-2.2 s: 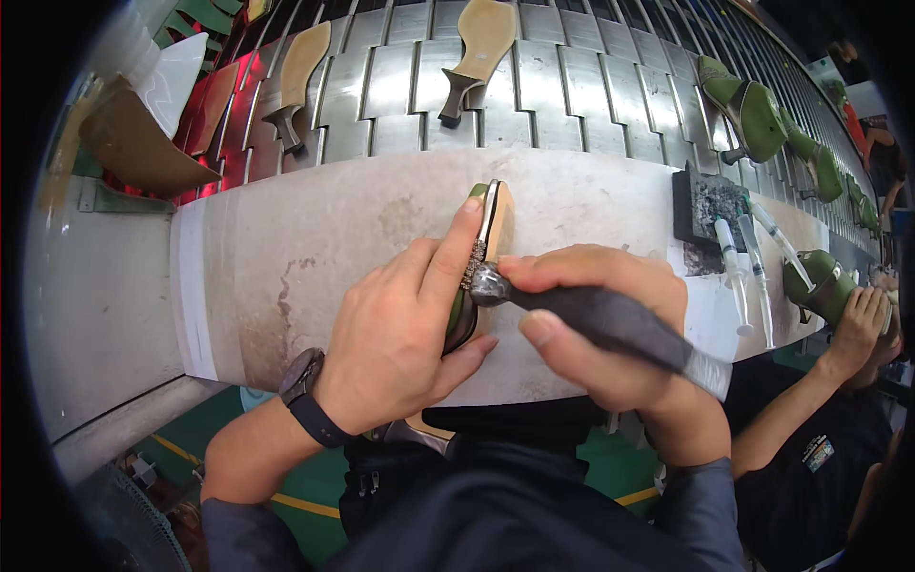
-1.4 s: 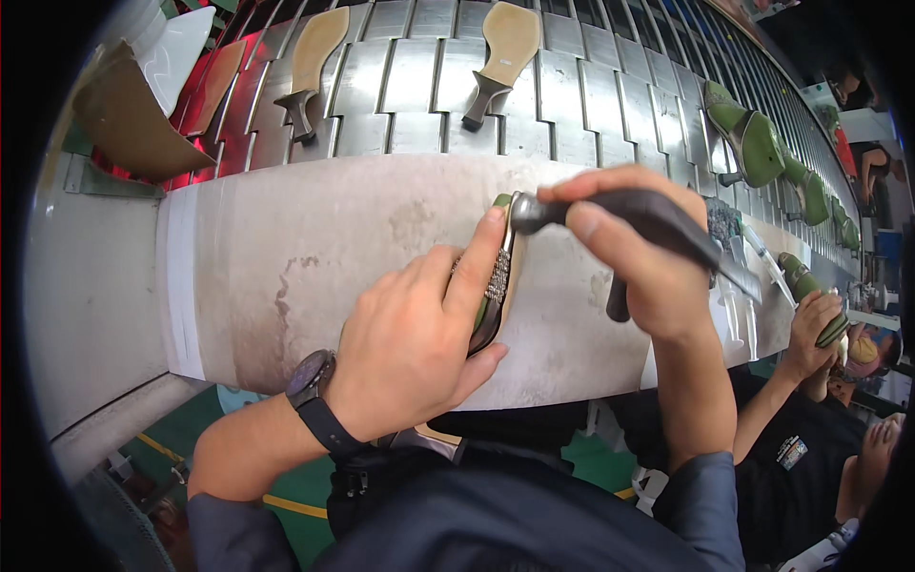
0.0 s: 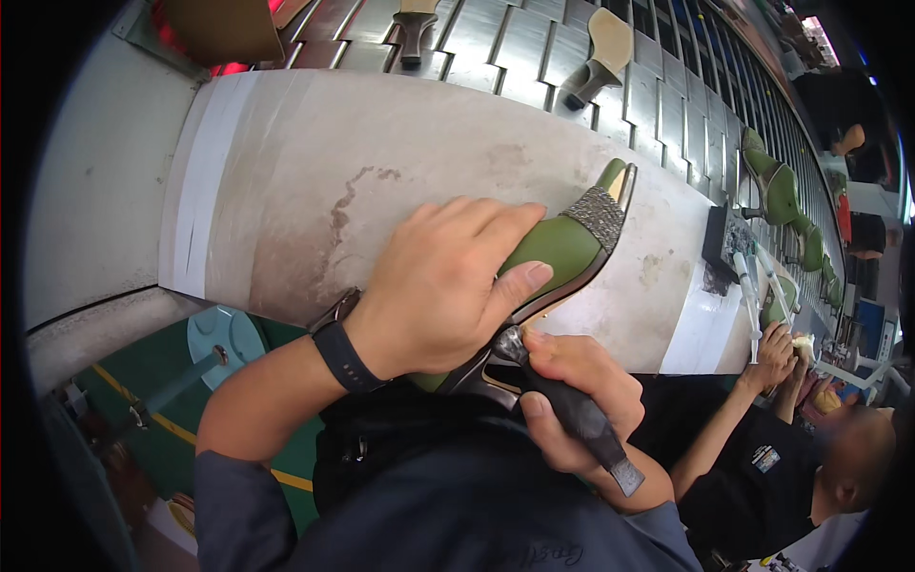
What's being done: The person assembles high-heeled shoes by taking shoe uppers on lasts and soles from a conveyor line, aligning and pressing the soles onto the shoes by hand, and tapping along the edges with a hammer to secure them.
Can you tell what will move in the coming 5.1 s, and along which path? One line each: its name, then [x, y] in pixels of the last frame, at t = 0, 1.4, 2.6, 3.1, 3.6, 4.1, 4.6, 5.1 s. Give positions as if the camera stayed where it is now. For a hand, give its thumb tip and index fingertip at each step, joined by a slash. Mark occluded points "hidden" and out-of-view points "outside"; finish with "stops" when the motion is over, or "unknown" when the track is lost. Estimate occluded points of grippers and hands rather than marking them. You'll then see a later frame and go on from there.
cobbler's hammer: [569, 408] [618, 309] [604, 309] [688, 283] [644, 243] outside outside [539, 390]
high-heeled shoe on green last: [550, 265] [560, 266] [523, 266] [516, 261] [538, 179] [542, 439] [409, 452] [379, 265]
left hand: [536, 266]/[536, 206] [525, 300]/[540, 247] [554, 282]/[543, 156] [547, 280]/[537, 169] [577, 261]/[536, 45] [623, 434]/[760, 358] [527, 527]/[542, 535] [461, 364]/[411, 362]
right hand: [522, 386]/[539, 349] [641, 312]/[647, 271] [616, 330]/[628, 278] [649, 258]/[658, 217] [615, 220]/[613, 204] outside outside/[620, 571] [511, 371]/[501, 346]

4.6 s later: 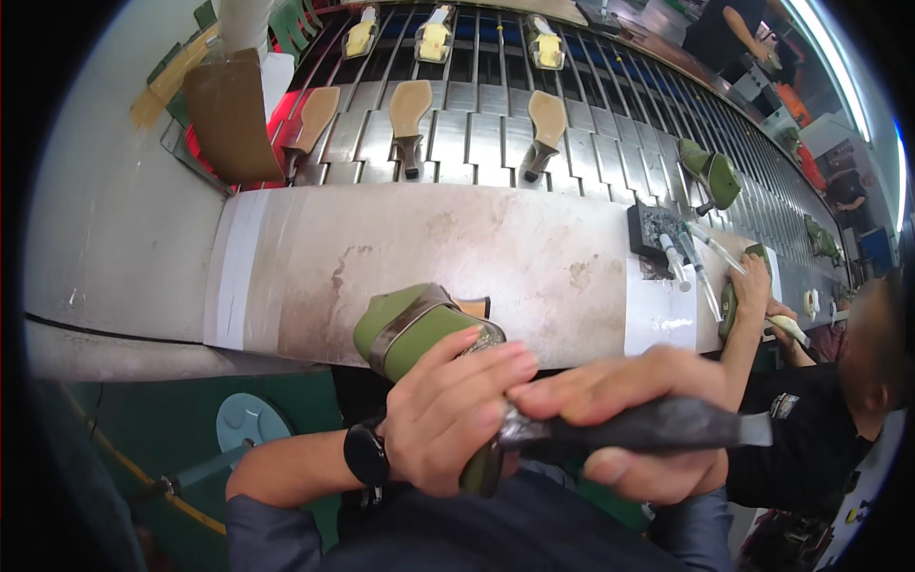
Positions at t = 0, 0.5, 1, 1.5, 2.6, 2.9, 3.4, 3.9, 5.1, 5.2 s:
cobbler's hammer: [650, 426] [536, 370] [535, 334] [523, 403] [493, 240] [472, 214] [472, 216] [517, 257] [507, 277] [507, 277]
high-heeled shoe on green last: [429, 343] [408, 288] [401, 292] [399, 291] [405, 301] [407, 307] [403, 303] [386, 285] [486, 115] [471, 117]
left hand: [529, 437]/[513, 378] [476, 369]/[431, 328] [466, 369]/[430, 329] [440, 356]/[429, 326] [446, 372]/[433, 344] [465, 385]/[438, 350] [455, 379]/[431, 344] [431, 373]/[393, 329] [339, 471]/[344, 469] [340, 468]/[346, 467]
right hand: [575, 451]/[574, 389] [509, 357]/[500, 343] [498, 337]/[489, 312] [468, 393]/[458, 358] [447, 262]/[440, 250] [427, 226]/[428, 221] [430, 242]/[428, 239] [479, 256]/[471, 235] [481, 122]/[504, 119] [495, 106]/[509, 107]

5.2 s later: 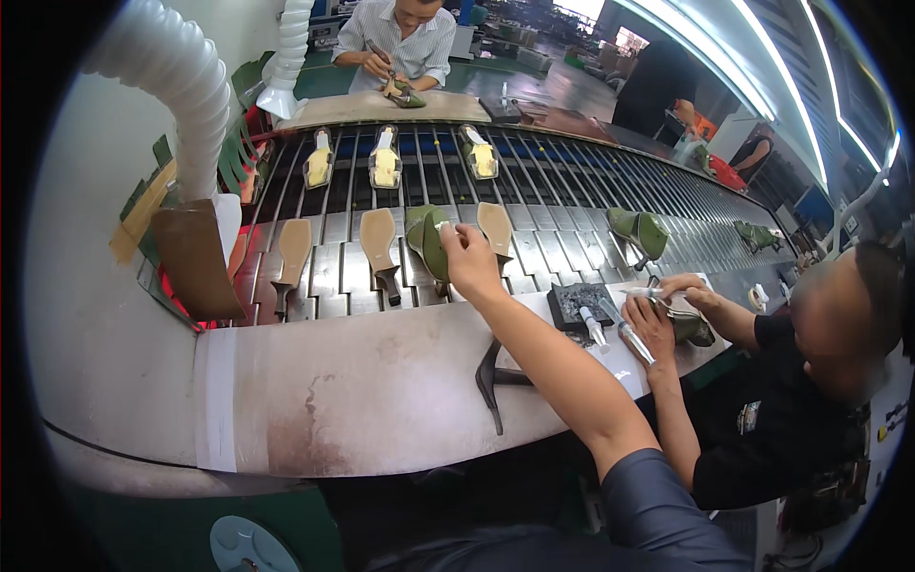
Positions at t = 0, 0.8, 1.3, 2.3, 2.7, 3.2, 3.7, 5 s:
high-heeled shoe on green last: [427, 240] [446, 240] stops
shoe upper on green last: [479, 154] [479, 154] [479, 154] [431, 158] [291, 382] [283, 409] [306, 390] [246, 437]
tan sole with heel: [495, 232] [504, 233] [527, 138] [490, 157] [396, 358] [409, 332] [380, 348] [430, 448]
left hand: outside outside [322, 446]/[309, 430] [346, 510]/[372, 496] outside outside [353, 456]/[327, 466] [176, 429]/[162, 387]
right hand: [448, 227]/[458, 224] [508, 247]/[512, 238] [525, 155]/[531, 155] [465, 149]/[463, 170] [386, 362]/[376, 371] [417, 334]/[439, 302] [366, 360]/[387, 397] [490, 485]/[471, 471]

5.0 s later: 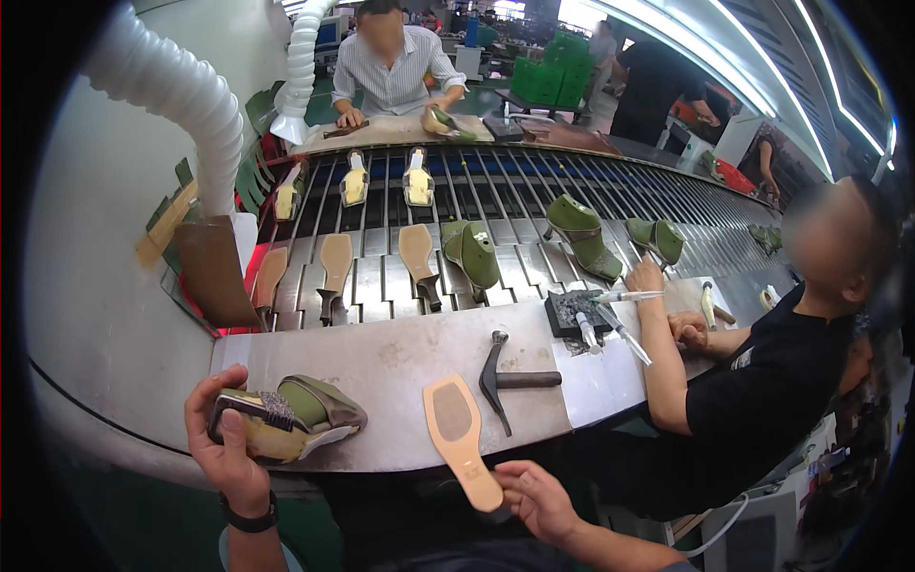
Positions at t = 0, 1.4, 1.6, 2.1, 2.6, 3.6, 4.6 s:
shoe upper on green last: [290, 420] [345, 413] [325, 430] [318, 434] [312, 443] [296, 471] [336, 421]
tan sole with heel: [460, 440] [402, 468] [382, 469] [381, 471] [381, 472] [358, 510] [367, 403]
left hand: [226, 405]/[214, 370] [315, 438]/[368, 366] [360, 488]/[375, 378] [370, 499]/[376, 392] [366, 493]/[378, 391] [323, 476]/[317, 458] [303, 357]/[350, 299]
right hand: [517, 471]/[499, 462] [402, 484]/[382, 479] [396, 487]/[377, 477] [394, 493]/[375, 480] [400, 489]/[375, 482] [356, 531]/[371, 536] [385, 399]/[367, 411]

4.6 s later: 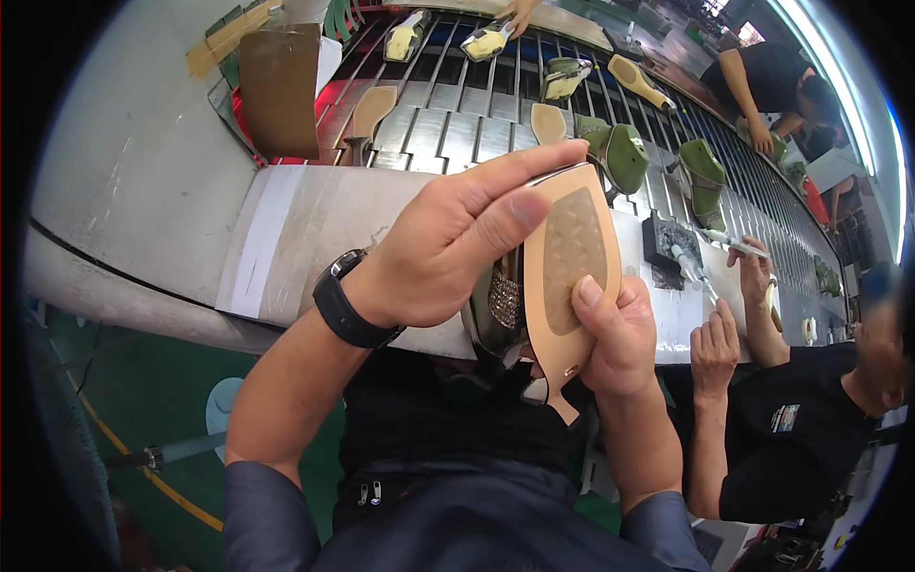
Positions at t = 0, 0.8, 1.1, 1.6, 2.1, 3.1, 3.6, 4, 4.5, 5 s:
shoe upper on green last: [503, 293] [450, 319] [407, 319] [422, 270] [417, 288] [513, 273] [431, 327] [436, 329] [438, 313] [421, 325]
tan sole with heel: [568, 279] [410, 370] [367, 374] [390, 310] [461, 265] [525, 268] [460, 341] [468, 350] [472, 346] [450, 344]
left hand: [543, 197]/[574, 147] [372, 270]/[440, 240] [334, 271]/[361, 253] [402, 208]/[388, 187] [497, 128]/[462, 127] [386, 139]/[460, 161] [403, 195]/[465, 238] [424, 211]/[482, 243] [434, 188]/[481, 238] [440, 209]/[484, 253]
right hand: [578, 278]/[538, 287] [435, 401]/[460, 410] [395, 400]/[433, 411] [416, 333]/[436, 346] [475, 274]/[454, 296] [625, 226]/[598, 212] [515, 384]/[539, 332] [502, 318]/[486, 281] [515, 339]/[504, 301] [480, 323]/[477, 279]

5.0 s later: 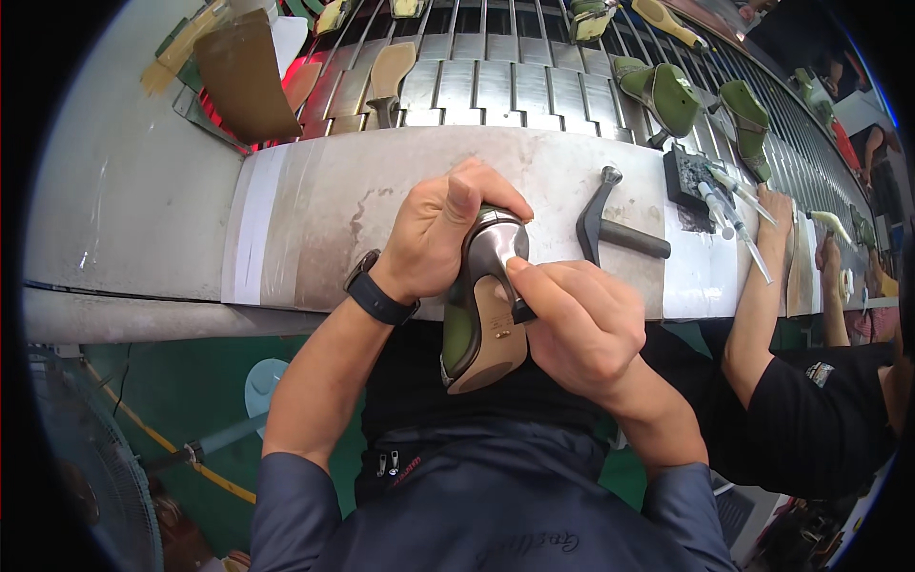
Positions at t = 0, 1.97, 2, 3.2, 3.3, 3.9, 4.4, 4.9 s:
shoe upper on green last: [462, 307] [468, 258] [468, 258] [452, 261] [446, 258] [403, 229] [404, 225] [387, 225]
tan sole with heel: [496, 326] [509, 249] [509, 249] [491, 260] [485, 256] [420, 267] [414, 261] [404, 262]
left hand: [469, 177]/[523, 215] [508, 123]/[505, 136] [507, 122]/[504, 136] [486, 122]/[489, 135] [455, 115]/[463, 125] [413, 307]/[381, 239] [407, 295]/[385, 237] [401, 286]/[382, 232]
right hand: [526, 296]/[521, 252] [497, 212]/[529, 218] [496, 213]/[529, 218] [447, 213]/[468, 205] [440, 201]/[467, 198] [443, 263]/[432, 182] [431, 259]/[428, 194] [421, 262]/[399, 199]

